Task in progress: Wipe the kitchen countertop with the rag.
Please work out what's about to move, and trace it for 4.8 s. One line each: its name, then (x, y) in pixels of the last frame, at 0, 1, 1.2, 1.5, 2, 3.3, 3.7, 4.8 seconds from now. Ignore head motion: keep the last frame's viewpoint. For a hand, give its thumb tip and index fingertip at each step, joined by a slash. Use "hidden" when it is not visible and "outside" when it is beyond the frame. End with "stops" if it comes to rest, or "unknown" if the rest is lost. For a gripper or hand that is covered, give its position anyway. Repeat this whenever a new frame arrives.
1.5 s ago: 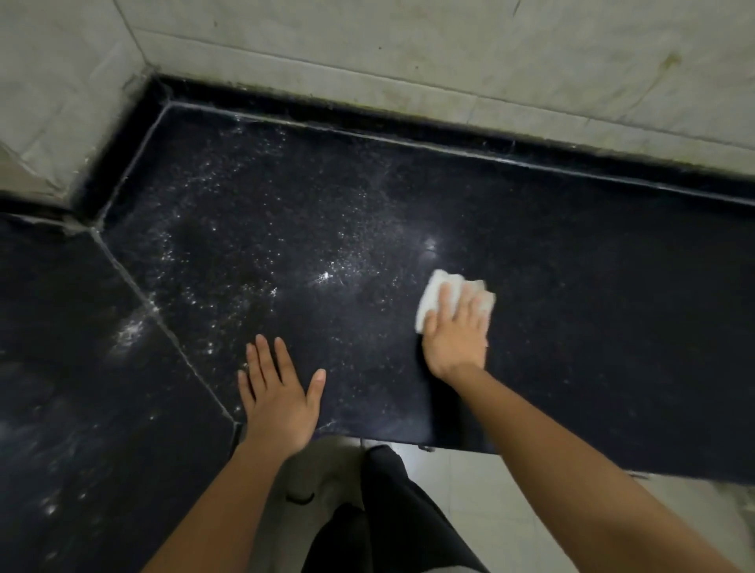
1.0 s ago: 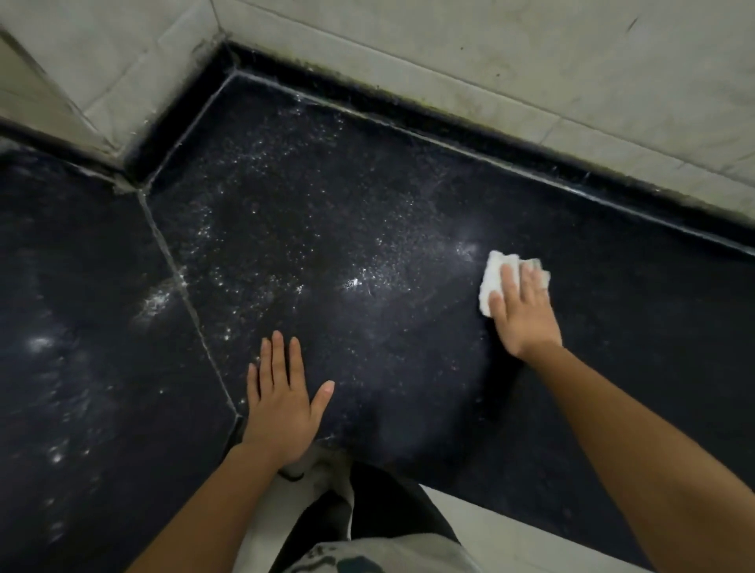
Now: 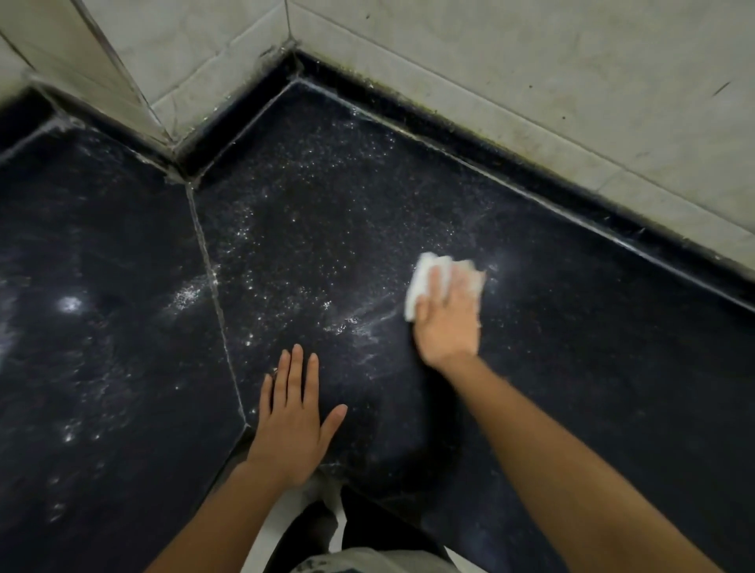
white rag: (444, 285) (424, 278) (513, 240) (367, 256) (527, 220) (433, 199) (400, 237) (449, 192)
left hand: (336, 398)/(304, 358) (299, 292)/(254, 266) (298, 292)/(252, 266) (298, 291)/(254, 266) (297, 289)/(253, 265) (298, 287)/(254, 261) (298, 286)/(253, 261) (211, 218)/(171, 202)
right hand: (428, 299)/(436, 267) (422, 291)/(417, 258) (497, 244)/(516, 225) (356, 266)/(354, 234) (508, 217)/(533, 206) (423, 207)/(429, 180) (387, 240)/(399, 216) (433, 192)/(458, 180)

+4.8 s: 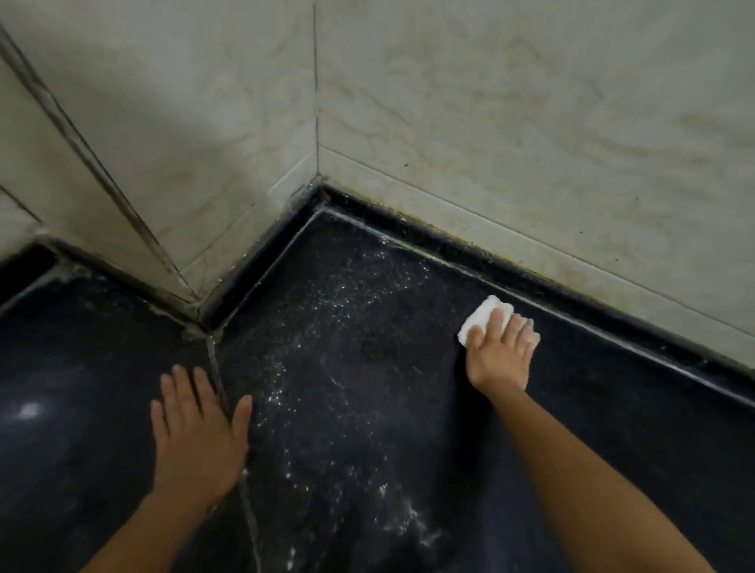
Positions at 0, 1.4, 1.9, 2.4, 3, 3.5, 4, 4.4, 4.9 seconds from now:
white rag: (497, 325) (371, 248) (328, 227) (329, 230) (334, 267) (306, 336) (328, 408) (359, 310) (341, 304)
left hand: (244, 391)/(192, 368) (232, 379)/(179, 356) (231, 379)/(177, 355) (231, 380)/(177, 356) (231, 379)/(177, 357) (232, 379)/(178, 356) (233, 380)/(182, 357) (233, 380)/(182, 357) (158, 451)/(108, 421)
right hand: (480, 327)/(503, 309) (356, 252)/(378, 235) (317, 234)/(329, 213) (319, 239)/(327, 216) (323, 277)/(331, 250) (311, 346)/(292, 315) (331, 427)/(311, 384) (351, 322)/(361, 291) (325, 315)/(336, 284)

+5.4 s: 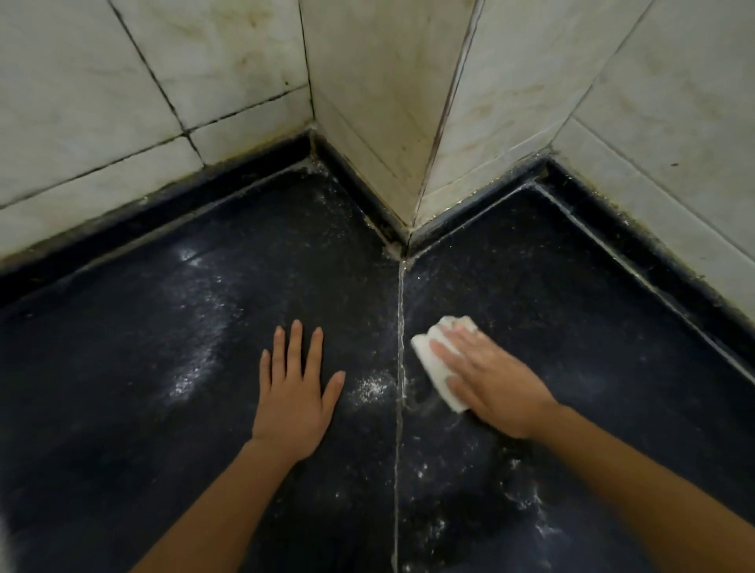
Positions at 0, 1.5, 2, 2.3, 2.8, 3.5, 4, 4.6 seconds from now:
white rag: (446, 358) (474, 313) (384, 427) (533, 373) (396, 542) outside outside outside
left hand: (339, 372)/(313, 326) (333, 374)/(306, 323) (337, 374)/(310, 329) (332, 509)/(292, 444) outside/(279, 526) outside/(281, 522) stops
right hand: (447, 374)/(435, 337) (466, 313)/(474, 282) (373, 438)/(379, 395) (523, 383)/(535, 348) (398, 571)/(380, 504) outside outside outside

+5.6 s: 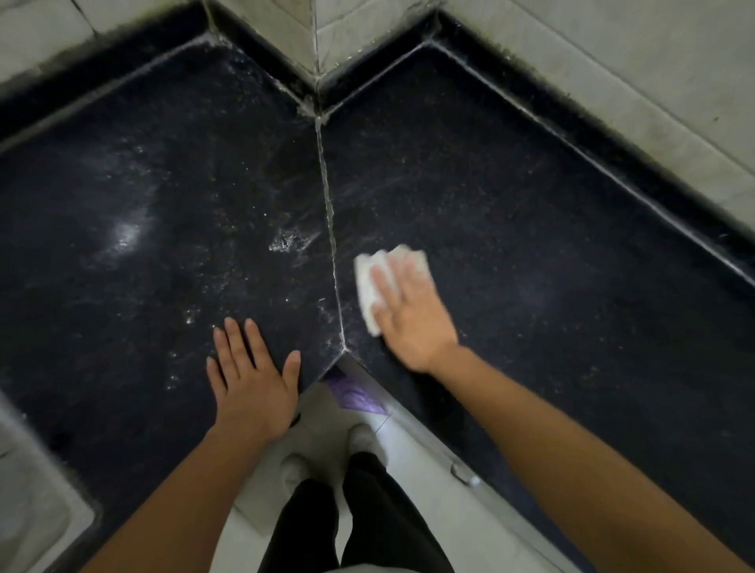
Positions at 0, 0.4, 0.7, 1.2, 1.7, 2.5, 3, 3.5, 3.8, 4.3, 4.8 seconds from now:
white rag: (390, 285) (511, 217) (335, 276) (376, 175) (383, 183) (369, 219) (256, 361) (381, 305) (225, 401) (401, 233) (298, 243)
left hand: (293, 348)/(243, 320) (291, 347)/(241, 318) (292, 347)/(242, 317) (284, 349)/(234, 319) (259, 364)/(203, 340) (144, 425)/(66, 431) (143, 423)/(64, 432) (141, 437)/(67, 435) (139, 436)/(69, 433) (85, 405)/(8, 402) (95, 354)/(20, 352)
right hand: (383, 298)/(386, 265) (491, 220)/(514, 202) (340, 291)/(324, 263) (368, 189)/(378, 158) (375, 196)/(382, 167) (364, 229)/(367, 194) (258, 382)/(233, 342) (364, 319)/(387, 290) (220, 427)/(207, 385) (383, 241)/(405, 216) (289, 259)/(290, 230)

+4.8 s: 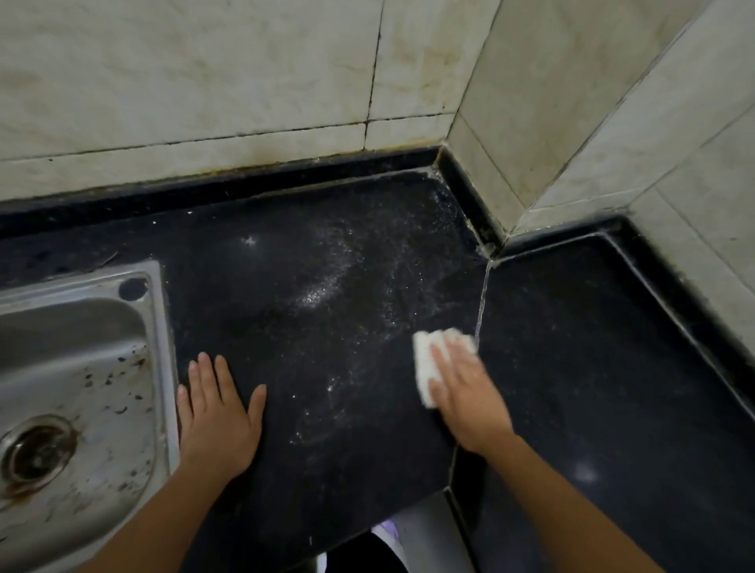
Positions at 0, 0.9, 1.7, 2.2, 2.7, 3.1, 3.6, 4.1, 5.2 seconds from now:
white rag: (444, 363) (471, 285) (461, 263) (463, 259) (442, 221) (438, 206) (424, 183) (424, 182) (391, 198)
left hand: (258, 384)/(211, 355) (255, 382)/(207, 353) (260, 317)/(215, 293) (284, 264)/(243, 244) stops
right hand: (433, 376)/(437, 345) (458, 289)/(475, 276) (446, 267)/(466, 250) (452, 267)/(454, 248) (433, 231)/(436, 214) (430, 212)/(436, 200) (416, 187)/(422, 175) (414, 188)/(421, 176) (394, 205)/(385, 189)

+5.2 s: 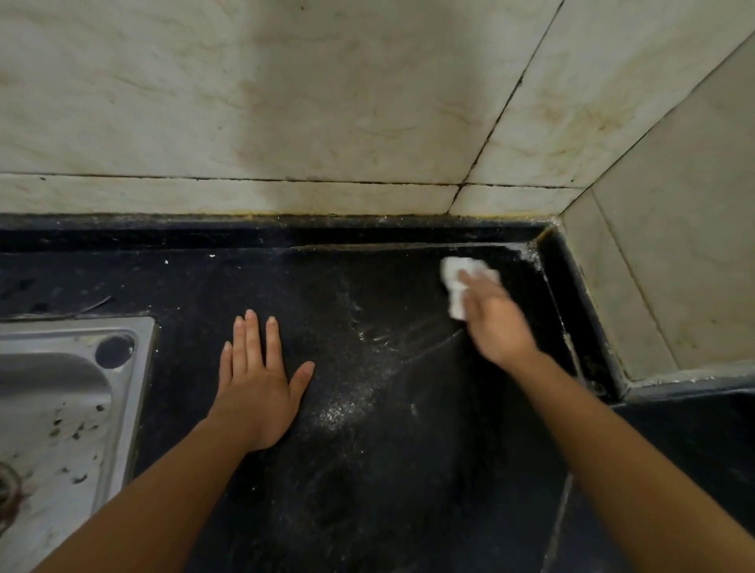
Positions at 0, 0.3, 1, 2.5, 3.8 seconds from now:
white rag: (468, 284) (447, 333) (421, 395) (316, 431) (230, 337)
left hand: (309, 358)/(269, 315) (310, 360)/(271, 315) (310, 360)/(271, 316) (176, 441)/(143, 392) (160, 438)/(146, 390)
right hand: (470, 295)/(462, 269) (435, 345)/(438, 305) (410, 409)/(414, 367) (325, 449)/(298, 407) (229, 353)/(220, 313)

